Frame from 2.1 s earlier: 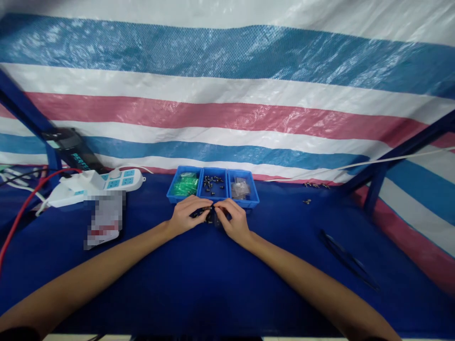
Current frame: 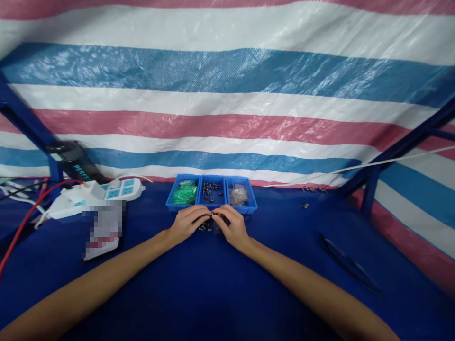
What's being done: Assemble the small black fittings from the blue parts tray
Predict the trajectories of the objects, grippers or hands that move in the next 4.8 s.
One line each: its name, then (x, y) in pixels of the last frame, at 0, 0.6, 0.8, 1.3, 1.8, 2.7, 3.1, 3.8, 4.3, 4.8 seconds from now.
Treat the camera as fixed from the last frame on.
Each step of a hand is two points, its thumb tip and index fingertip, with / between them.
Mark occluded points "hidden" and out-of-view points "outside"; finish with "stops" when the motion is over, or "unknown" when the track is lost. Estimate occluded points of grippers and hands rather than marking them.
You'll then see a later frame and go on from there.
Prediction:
small clear plastic bag: (218, 229) (218, 229) (218, 229) (218, 229) (218, 229) (218, 229) (218, 229) (220, 226) (210, 211) (211, 218)
left hand: (208, 216)/(211, 213) (207, 217)/(209, 213) (205, 215)/(210, 211) (203, 213)/(208, 212) (206, 216)/(210, 212) (208, 215)/(208, 218) (201, 213)/(200, 213) (201, 210)/(200, 212) (206, 215)/(206, 206) (206, 219)/(210, 218)
right hand: (215, 216)/(212, 213) (219, 214)/(214, 214) (218, 214)/(213, 215) (218, 216)/(213, 214) (218, 216)/(213, 214) (212, 221)/(209, 217) (233, 213)/(229, 214) (221, 228)/(223, 220) (215, 210)/(218, 212) (215, 218)/(213, 221)

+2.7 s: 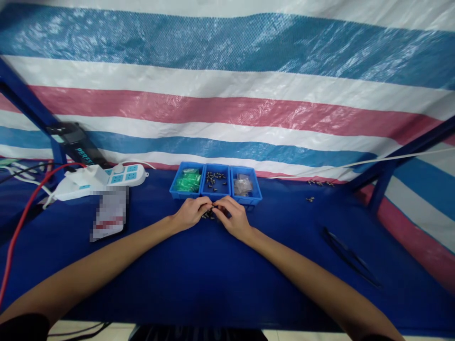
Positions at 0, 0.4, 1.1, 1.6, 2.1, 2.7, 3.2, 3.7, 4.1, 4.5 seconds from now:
small clear plastic bag: (221, 217) (221, 217) (223, 215) (214, 200) (215, 207) (214, 208) (211, 206) (213, 205) stops
left hand: (211, 204)/(211, 207) (204, 202)/(204, 202) (205, 199)/(204, 201) (209, 204)/(210, 195) (210, 208)/(213, 207) (207, 204)/(212, 204) (204, 202)/(210, 200) (211, 204)/(212, 204) stops
right hand: (215, 210)/(212, 206) (238, 203)/(233, 204) (223, 218)/(225, 210) (218, 199)/(221, 202) (219, 207)/(217, 210) (220, 206)/(215, 205) stops

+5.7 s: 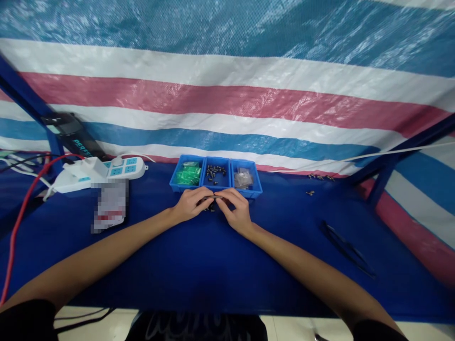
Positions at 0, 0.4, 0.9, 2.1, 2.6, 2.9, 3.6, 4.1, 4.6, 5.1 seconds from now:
left hand: (211, 199)/(214, 196) (212, 199)/(214, 196) (212, 198)/(214, 194) (213, 201)/(214, 197) (214, 203)/(213, 200) (214, 203)/(215, 200) (209, 198)/(212, 198) (208, 200)/(209, 203) (209, 200)/(211, 201) (209, 201)/(209, 205)
right hand: (219, 200)/(215, 195) (220, 198)/(216, 195) (220, 198)/(216, 195) (220, 198)/(216, 199) (220, 199)/(217, 202) (220, 198)/(217, 203) (217, 201)/(214, 201) (215, 205)/(213, 206) (215, 203)/(214, 201) (213, 207)/(212, 209)

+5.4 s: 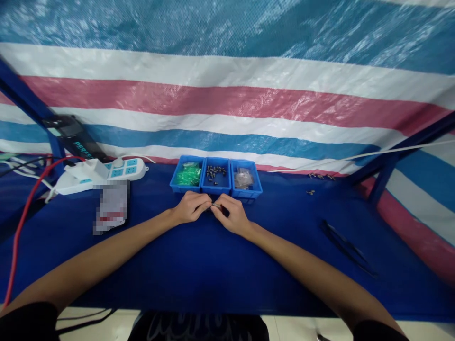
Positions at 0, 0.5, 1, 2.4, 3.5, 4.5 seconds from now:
left hand: (210, 204)/(209, 208) (210, 203)/(210, 205) (210, 204)/(209, 208) (210, 206)/(209, 209) (210, 201)/(211, 204) (212, 202)/(214, 197)
right hand: (213, 208)/(215, 213) (214, 207)/(213, 211) (212, 209)/(215, 215) (208, 211)/(220, 220) (214, 205)/(219, 214) (220, 199)/(218, 204)

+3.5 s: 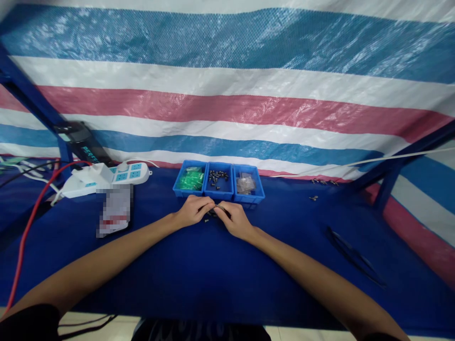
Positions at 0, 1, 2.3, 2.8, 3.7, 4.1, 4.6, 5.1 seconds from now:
small clear plastic bag: (215, 207) (215, 204) (217, 199) (230, 179) (245, 183) stops
small black fitting: hidden hidden hidden hidden (213, 216) (219, 207) (220, 199) (210, 215)
left hand: (213, 205)/(213, 208) (214, 206)/(216, 201) (213, 205)/(212, 196) stops
right hand: (216, 209)/(221, 218) (222, 204)/(220, 209) (221, 205)/(218, 206) (236, 185)/(237, 192) (212, 217)/(219, 214) (219, 205)/(219, 212) (224, 200)/(221, 201) (210, 218)/(210, 218)

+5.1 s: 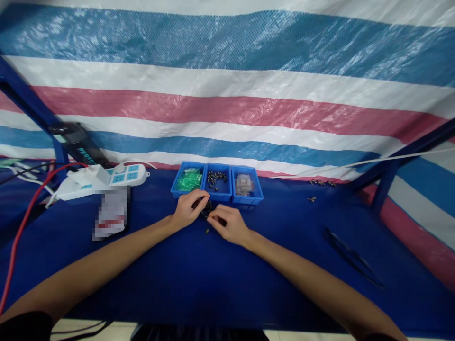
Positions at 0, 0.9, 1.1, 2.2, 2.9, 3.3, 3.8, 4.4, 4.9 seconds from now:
small black fitting: (208, 217) (215, 201) stops
left hand: (206, 199)/(209, 197) (206, 198)/(209, 197) (205, 198)/(208, 196) (210, 202)/(212, 199) (214, 204)/(216, 202) (214, 206)/(215, 201) (214, 208)/(216, 201) (211, 203)/(213, 198) (211, 203)/(212, 202)
right hand: (208, 220)/(209, 220) (222, 204)/(214, 202) (221, 204)/(216, 204) (220, 206)/(217, 204) (222, 205)/(217, 204) (220, 205)/(217, 204) (220, 204)/(217, 205) (221, 202)/(219, 208) (221, 203)/(219, 209)

